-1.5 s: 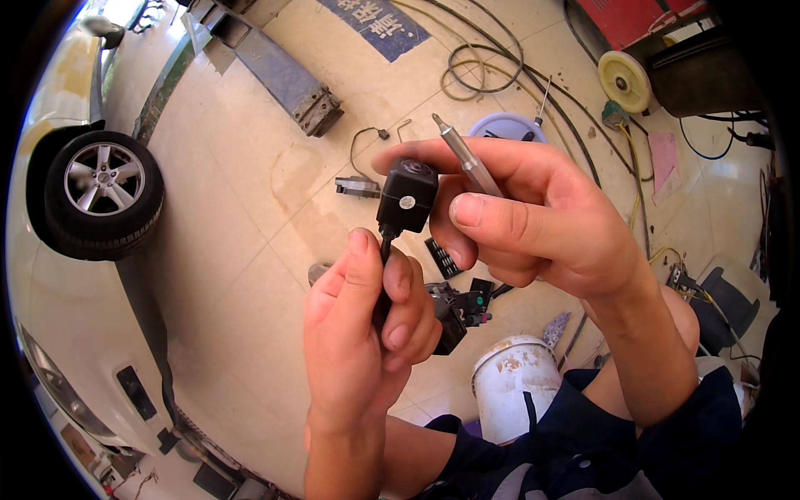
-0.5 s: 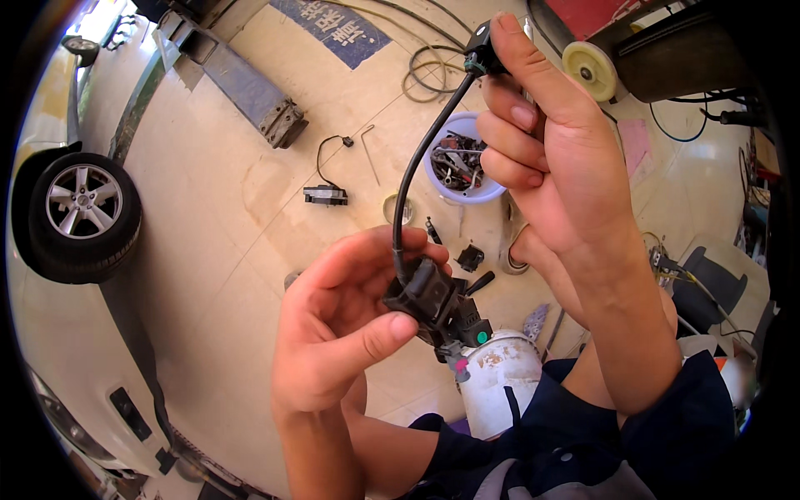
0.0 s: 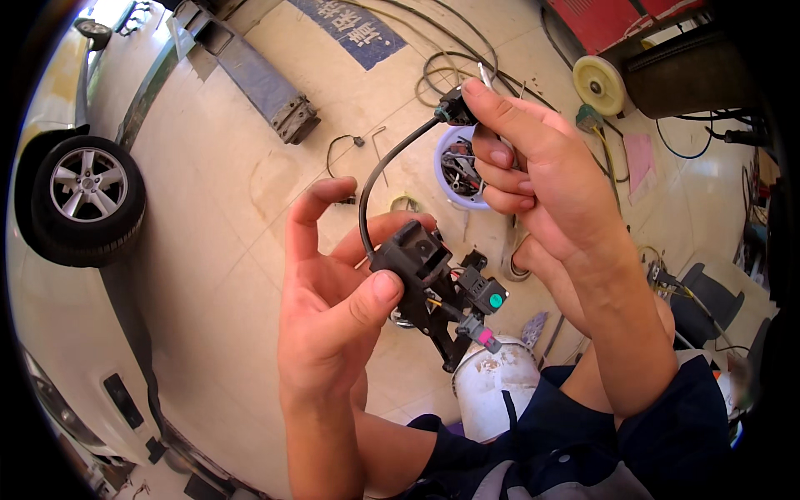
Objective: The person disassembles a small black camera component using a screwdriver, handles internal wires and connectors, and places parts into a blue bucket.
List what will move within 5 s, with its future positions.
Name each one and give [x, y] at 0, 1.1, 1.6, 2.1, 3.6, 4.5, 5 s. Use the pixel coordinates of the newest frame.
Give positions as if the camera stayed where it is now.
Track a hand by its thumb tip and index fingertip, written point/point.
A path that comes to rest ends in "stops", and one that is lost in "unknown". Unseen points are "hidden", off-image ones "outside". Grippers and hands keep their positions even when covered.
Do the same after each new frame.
black camera assembly with cable and connectors: [419, 265] [381, 232] [388, 208] [424, 198] [406, 230] [364, 236] [404, 211]
silver precision screwdriver: [492, 94] [434, 167] [486, 164] [469, 180] [468, 183] [409, 223] [452, 183]
left hand: [398, 283]/[370, 184] [327, 219]/[374, 194] [312, 214]/[356, 190] [386, 217]/[385, 228] [402, 239]/[367, 191] [310, 199]/[333, 207] [292, 184]/[326, 192]
right hand: [481, 86]/[499, 130] [423, 190]/[440, 223] [471, 126]/[462, 188] [441, 142]/[428, 206] [465, 223]/[424, 199] [389, 233]/[377, 222] [450, 150]/[420, 195]

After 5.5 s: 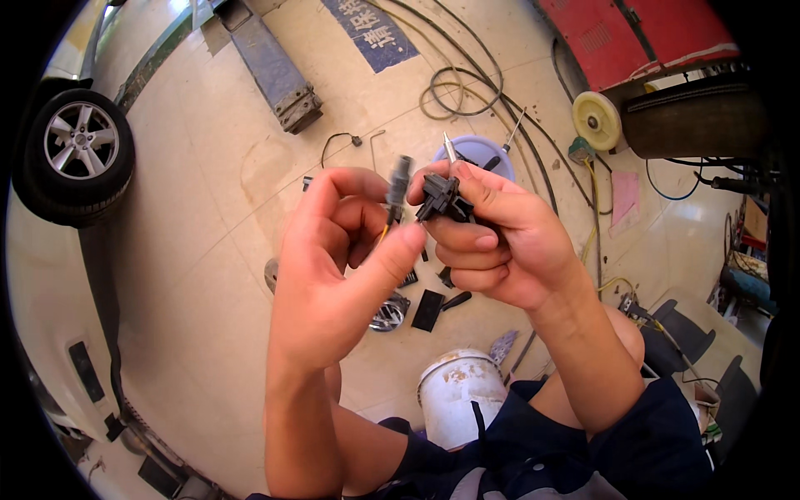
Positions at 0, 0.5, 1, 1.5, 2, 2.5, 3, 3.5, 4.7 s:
black camera assembly with cable and connectors: [435, 200] [426, 214] [414, 219] [417, 209] [413, 212] [417, 212] [418, 205] [421, 208] [397, 200]
silver precision screwdriver: [455, 162] [460, 184] [476, 178] [485, 183] [493, 185] [491, 178] [484, 172] [487, 177] [483, 187]
left hand: [399, 211]/[393, 207] [397, 232]/[386, 228] [403, 252]/[388, 228] [402, 245]/[383, 229] [397, 240]/[377, 216] [396, 242]/[376, 215] [395, 249]/[382, 222] [402, 263]/[384, 234] [379, 208]/[384, 182]
right hand: [465, 161]/[428, 192] [459, 164]/[406, 181] [445, 197]/[412, 206] [438, 222]/[409, 183] [437, 232]/[406, 173] [444, 230]/[411, 160] [445, 211]/[406, 152] [451, 205]/[402, 165] [416, 250]/[430, 222]

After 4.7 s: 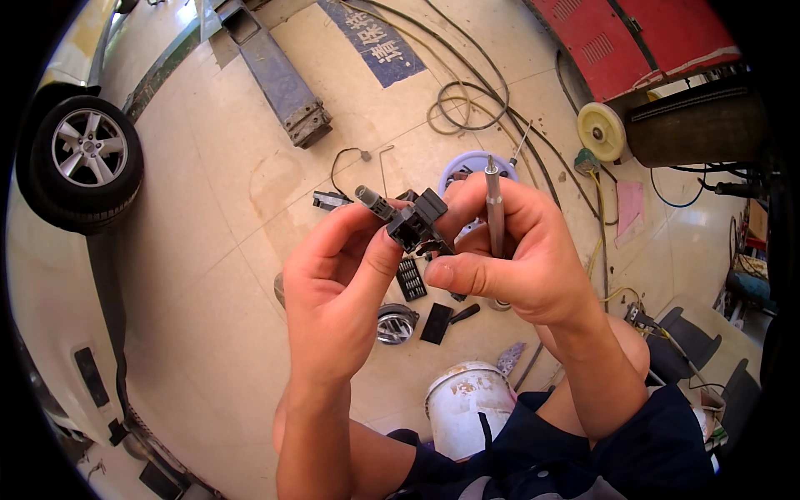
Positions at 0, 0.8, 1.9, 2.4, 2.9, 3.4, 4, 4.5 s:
black camera assembly with cable and connectors: [414, 222] [415, 235] [420, 223] [411, 225] [420, 243] [416, 232] [412, 228] [411, 223]
silver precision screwdriver: [495, 210] [489, 217] [472, 185] [462, 203] [468, 207] [459, 216] [454, 201] [453, 234]
left hand: [396, 229]/[400, 204] [396, 233]/[402, 206] [427, 262]/[409, 196] [405, 236]/[380, 233] [401, 233]/[411, 238] [422, 244]/[410, 220] [402, 235]/[352, 182] [403, 233]/[402, 204]
right hand: [432, 271]/[445, 243] [429, 291]/[450, 257] [438, 192]/[459, 236] [428, 221]/[435, 239] [439, 217]/[449, 250] [440, 215]/[467, 242] [439, 205]/[445, 252] [440, 201]/[436, 260]

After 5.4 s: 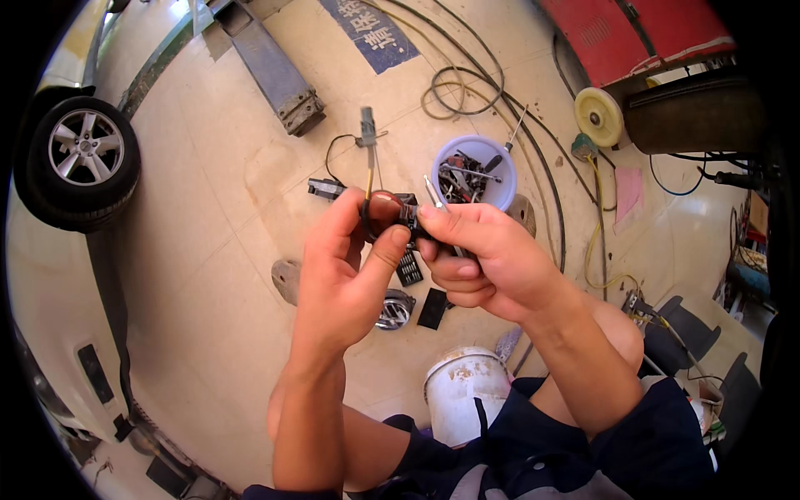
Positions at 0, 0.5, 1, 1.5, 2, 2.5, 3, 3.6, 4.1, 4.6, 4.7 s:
black camera assembly with cable and connectors: [405, 219] [410, 200] [402, 210] [404, 209] [394, 217] [390, 211] [370, 211] [368, 212] [374, 226] [374, 186] [370, 188]
silver precision screwdriver: [440, 206] [445, 191] [460, 200] [444, 190] [439, 181] [423, 192] [391, 193] [394, 209] [406, 200] [428, 183] [424, 183]
left hand: [404, 231]/[396, 217] [388, 196]/[403, 198] [387, 192]/[407, 200] [377, 193]/[399, 244] [355, 187]/[372, 210] [366, 185]/[399, 234] [343, 186]/[351, 244] [347, 181]/[376, 228] [358, 189]/[373, 229] [383, 210]/[365, 183] [375, 209]/[357, 189]
right hand: [429, 205]/[432, 249] [432, 191]/[428, 238] [427, 200]/[431, 217] [419, 199]/[410, 203] [410, 194]/[413, 206] [392, 207]/[392, 195] [372, 215]/[382, 211] [385, 228]/[394, 214] [382, 215]/[375, 201] [397, 197]/[393, 181] [393, 196]/[390, 183]

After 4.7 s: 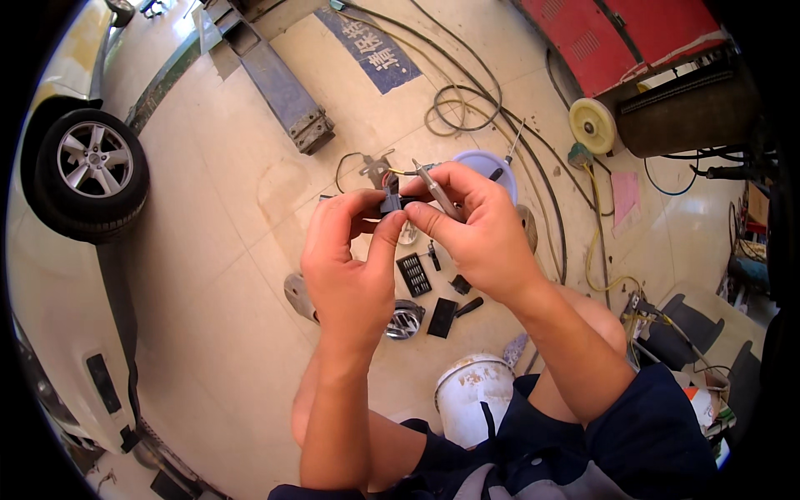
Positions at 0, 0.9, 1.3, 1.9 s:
black camera assembly with cable and connectors: [392, 197] [412, 212] [407, 215] [403, 219]
left hand: [397, 216]/[380, 199] [420, 224]/[401, 209] [415, 230]/[397, 219] [406, 229]/[390, 224]
right hand: [413, 204]/[409, 194] [422, 191]/[426, 200] [416, 195]/[421, 205] [406, 198]/[415, 209]

